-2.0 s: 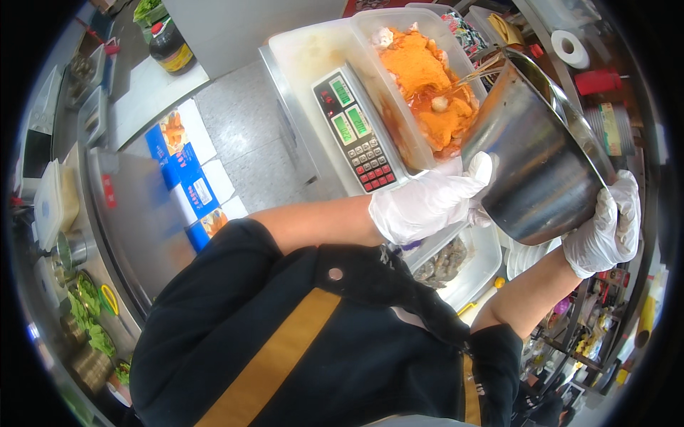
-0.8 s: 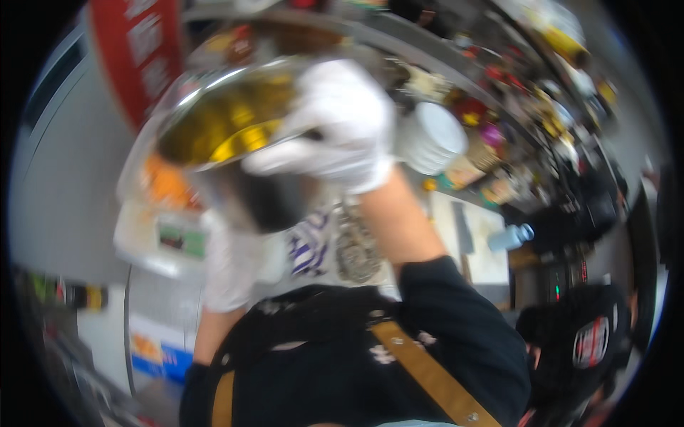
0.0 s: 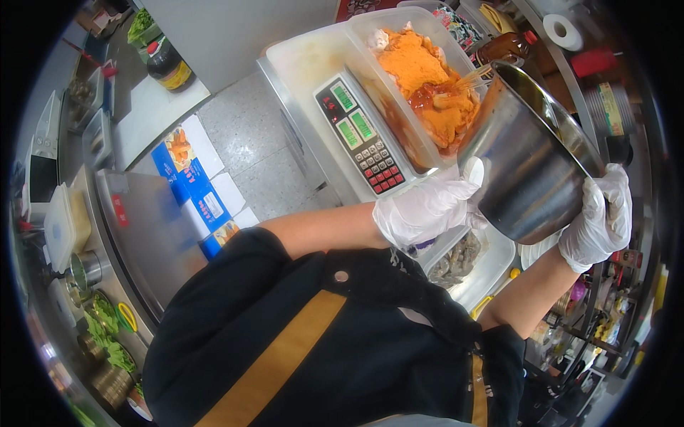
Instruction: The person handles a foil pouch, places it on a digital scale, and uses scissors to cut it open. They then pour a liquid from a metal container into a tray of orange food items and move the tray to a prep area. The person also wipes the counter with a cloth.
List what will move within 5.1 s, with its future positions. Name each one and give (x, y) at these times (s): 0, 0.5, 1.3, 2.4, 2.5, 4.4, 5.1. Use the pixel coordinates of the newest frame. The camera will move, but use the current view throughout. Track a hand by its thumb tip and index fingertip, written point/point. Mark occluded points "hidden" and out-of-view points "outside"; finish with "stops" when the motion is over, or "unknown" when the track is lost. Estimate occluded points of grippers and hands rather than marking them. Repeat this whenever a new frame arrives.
stainless steel oil pot: (529, 155) (525, 149) (470, 150) (593, 253) (614, 283) hidden hidden
left hand: (475, 175)/(489, 172) (464, 170)/(475, 157) (398, 165)/(425, 156) (570, 264)/(562, 242) (565, 278)/(545, 261) (199, 266)/(199, 262) (186, 224)/(186, 221)
right hand: (577, 174)/(590, 183) (570, 211)/(571, 213) (483, 221)/(520, 227) (602, 320)/(600, 313) (618, 308)/(615, 313) unknown

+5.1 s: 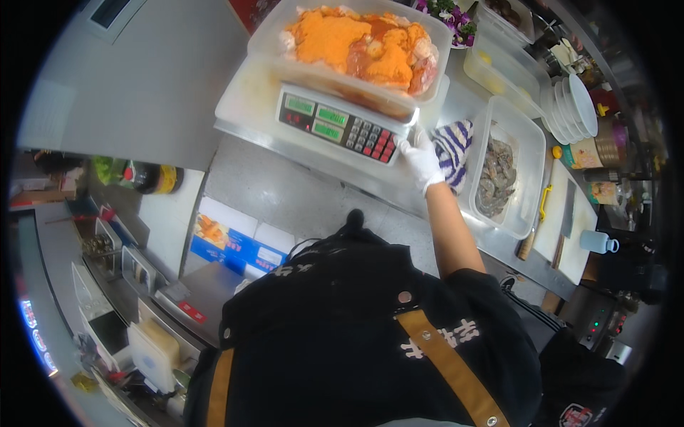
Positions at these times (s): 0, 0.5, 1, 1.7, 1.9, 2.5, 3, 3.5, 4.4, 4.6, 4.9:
clear plastic tray of orange-seasoned meat: (353, 48) (353, 48) (353, 48) (353, 48) (353, 48) (353, 48) (352, 46) (342, 36) (262, 383) (261, 401) (280, 403)
left hand: (254, 287)/(253, 285) (206, 180)/(212, 181) (236, 99)/(243, 97) (239, 90)/(244, 92) (229, 72)/(241, 73) (246, 6)/(271, 15) (282, 11)/(289, 17) (284, 5)/(299, 7) (330, 308)/(340, 306) (324, 358)/(329, 352) (332, 387)/(337, 382)
right hand: (394, 138)/(409, 118) (396, 149)/(411, 132) (421, 128)/(419, 126) (415, 108)/(405, 106) (413, 107)/(403, 104) (431, 110)/(421, 113) (462, 62)/(452, 56) (449, 76)/(447, 75) (284, 410)/(289, 400) (276, 415)/(279, 409) (275, 414)/(279, 408)

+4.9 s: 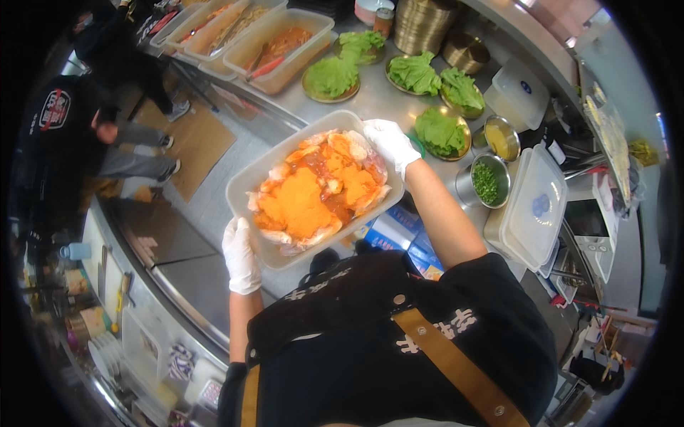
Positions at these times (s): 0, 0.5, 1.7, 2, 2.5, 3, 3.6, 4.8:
clear plastic tray of orange-seasoned meat: (316, 189) (333, 151) (342, 144) (345, 146) (353, 160) (353, 160) (353, 160) hidden
scissors with yellow and green handles: (406, 147) (406, 147) (402, 212) (433, 279) (469, 183) (313, 173) (182, 372) outside
left hand: (243, 219)/(247, 210) (264, 174)/(270, 168) (296, 175)/(301, 163) (301, 184)/(303, 170) (285, 196)/(296, 194) (273, 276)/(278, 267) (276, 411)/(270, 399) outside
right hand: (360, 127)/(358, 130) (390, 113)/(383, 111) (394, 224)/(395, 210) (409, 287)/(428, 249) (471, 198)/(482, 137) (365, 165)/(293, 139) (204, 355)/(171, 364) outside

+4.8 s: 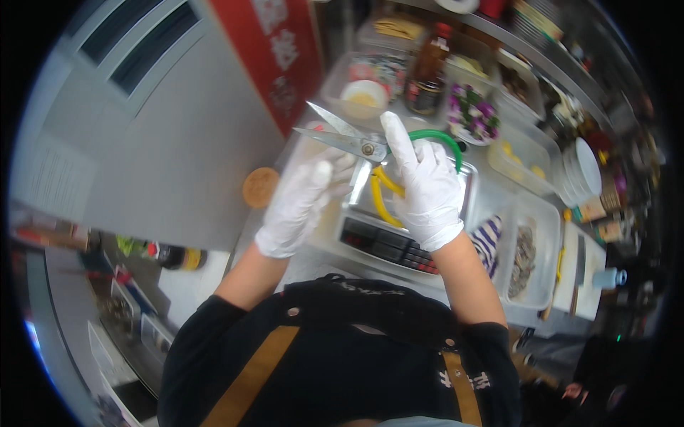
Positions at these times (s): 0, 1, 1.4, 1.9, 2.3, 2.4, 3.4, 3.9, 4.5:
scissors with yellow and green handles: (385, 153) (300, 180) (503, 158) (524, 92) (516, 95) stops
digital scale with steel platform: (393, 219) (393, 219) (393, 219) (393, 219) (393, 219) (393, 219) (405, 206) (406, 199) (398, 200)
left hand: (320, 160)/(342, 147) (209, 236)/(211, 239) (254, 266)/(256, 271) (248, 306)/(251, 306) (245, 226)/(244, 225) (255, 218)/(254, 215) (345, 207)/(353, 202) (356, 205)/(363, 204) (323, 204)/(327, 202)
right hand: (400, 178)/(391, 118) (291, 209)/(296, 162) (502, 181)/(518, 148) (530, 97)/(530, 95) (515, 65)/(515, 62) (517, 66)/(516, 63) (460, 234)/(450, 229) (461, 233)/(452, 228) (456, 235)/(450, 229)

